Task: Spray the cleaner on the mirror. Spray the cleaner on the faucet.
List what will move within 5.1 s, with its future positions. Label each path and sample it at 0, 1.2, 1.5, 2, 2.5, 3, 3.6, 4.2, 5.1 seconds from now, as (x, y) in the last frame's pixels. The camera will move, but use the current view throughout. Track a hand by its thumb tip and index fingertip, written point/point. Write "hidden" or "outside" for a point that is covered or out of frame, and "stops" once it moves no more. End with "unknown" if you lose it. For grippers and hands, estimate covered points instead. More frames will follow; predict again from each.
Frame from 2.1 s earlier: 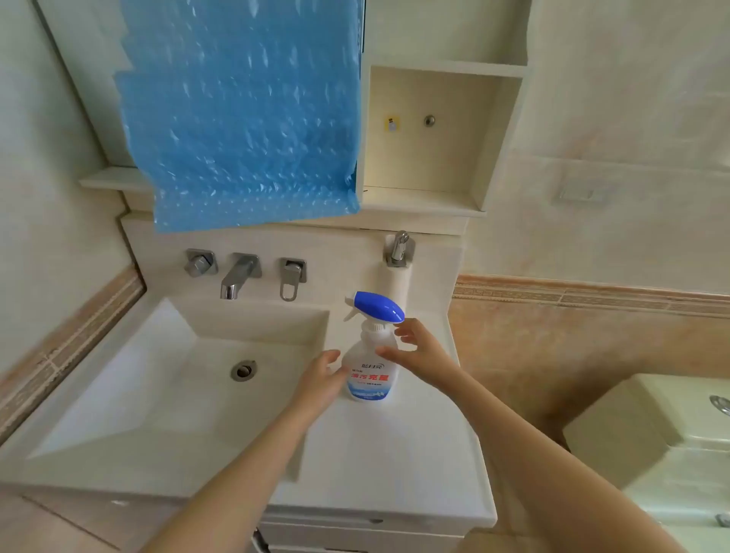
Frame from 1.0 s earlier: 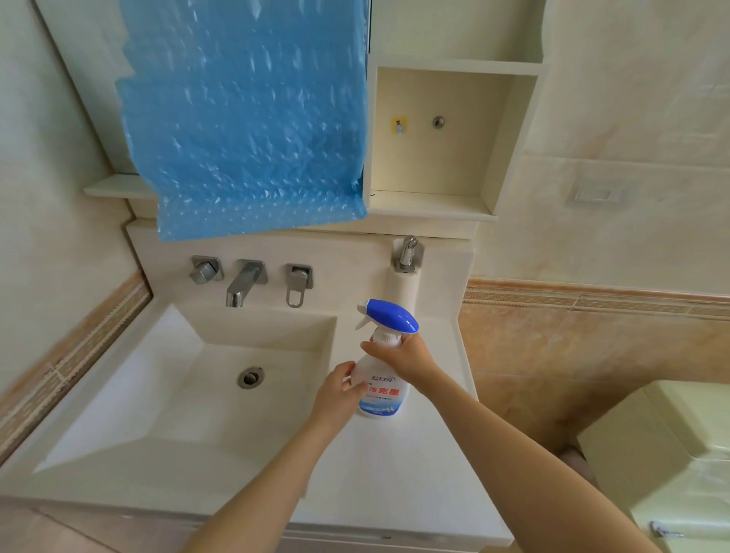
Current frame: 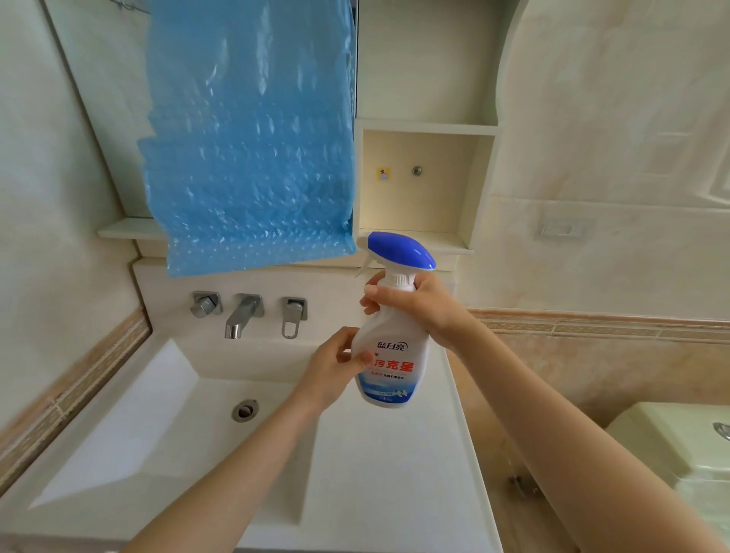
white spray cleaner bottle with blue trigger head: (392, 331) (402, 331) (406, 336) (403, 338) (399, 339) (400, 338) (403, 339) (400, 360) (392, 365)
left hand: (373, 351)/(372, 339) (372, 225)/(375, 240) (377, 231)/(374, 248) (377, 229)/(373, 256) (368, 238)/(369, 246) (369, 230)/(368, 249) (377, 306)/(376, 307) (393, 383)/(394, 374) (394, 387)/(397, 374)
right hand: (368, 290)/(371, 289) (380, 293)/(387, 290) (382, 297)/(390, 293) (381, 300)/(388, 298) (377, 301)/(384, 299) (376, 300)/(384, 298) (382, 306)/(385, 305) (354, 334)/(351, 319) (336, 348)/(326, 335)

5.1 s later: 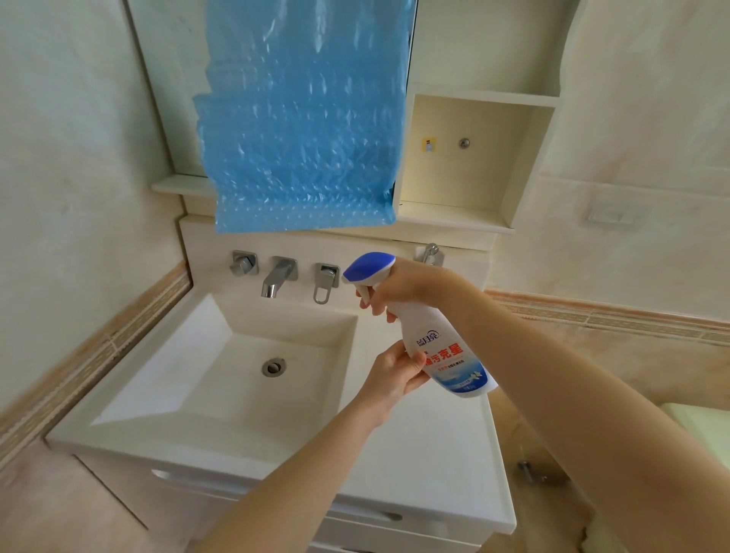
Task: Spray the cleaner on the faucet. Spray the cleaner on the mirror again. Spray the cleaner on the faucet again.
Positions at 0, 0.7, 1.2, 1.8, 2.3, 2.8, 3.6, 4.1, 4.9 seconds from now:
white spray cleaner bottle with blue trigger head: (427, 332) (427, 331) (416, 305) (424, 280) (432, 281) (439, 281) (437, 280) (438, 286) (424, 315)
left hand: (426, 354)/(429, 342) (424, 354)/(426, 342) (401, 325)/(401, 321) (396, 297)/(397, 286) (405, 293)/(404, 281) (430, 166)/(425, 182) (422, 171)/(417, 181) (415, 168)/(413, 188) (406, 333)/(404, 330)
right hand: (374, 310)/(364, 298) (376, 309)/(365, 297) (383, 278)/(395, 260) (407, 233)/(417, 236) (415, 239)/(424, 237) (422, 236)/(430, 234) (419, 236)/(429, 234) (416, 241)/(425, 240) (392, 282)/(401, 282)

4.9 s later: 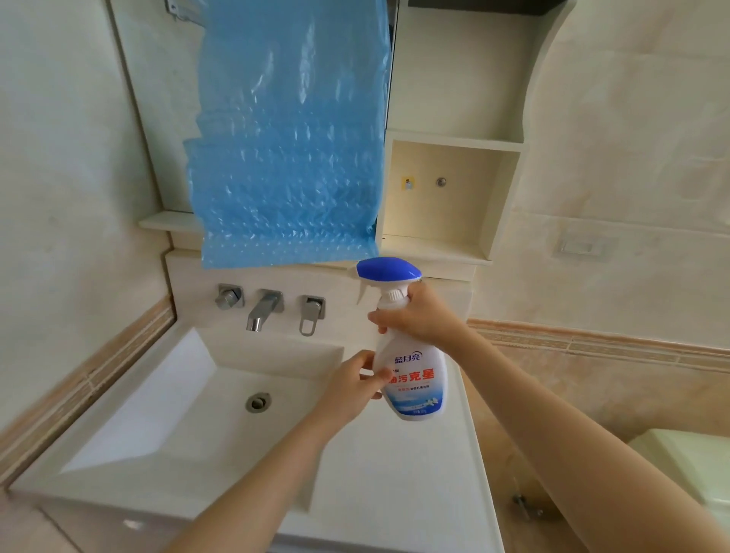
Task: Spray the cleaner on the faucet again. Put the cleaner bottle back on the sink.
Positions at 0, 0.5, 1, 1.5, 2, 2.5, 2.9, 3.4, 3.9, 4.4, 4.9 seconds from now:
white spray cleaner bottle with blue trigger head: (407, 348) (399, 357) (398, 362) (399, 363) (396, 362) (397, 362) (395, 361) (387, 356) (387, 366) (384, 386) (383, 388)
left hand: (390, 366)/(388, 362) (393, 379)/(394, 375) (395, 383)/(398, 372) (395, 386)/(400, 375) (395, 383)/(398, 372) (394, 382)/(399, 372) (388, 382)/(392, 375) (368, 370)/(367, 361) (367, 382)/(363, 372) (359, 397)/(365, 403) (364, 399)/(370, 398)
right hand: (375, 316)/(384, 315) (350, 337)/(358, 327) (342, 347)/(342, 331) (341, 343)/(346, 329) (339, 339)/(343, 324) (340, 336)/(345, 321) (340, 333)/(347, 322) (375, 332)/(382, 330) (385, 346)/(386, 336) (382, 371)/(380, 359) (380, 371)/(378, 363)

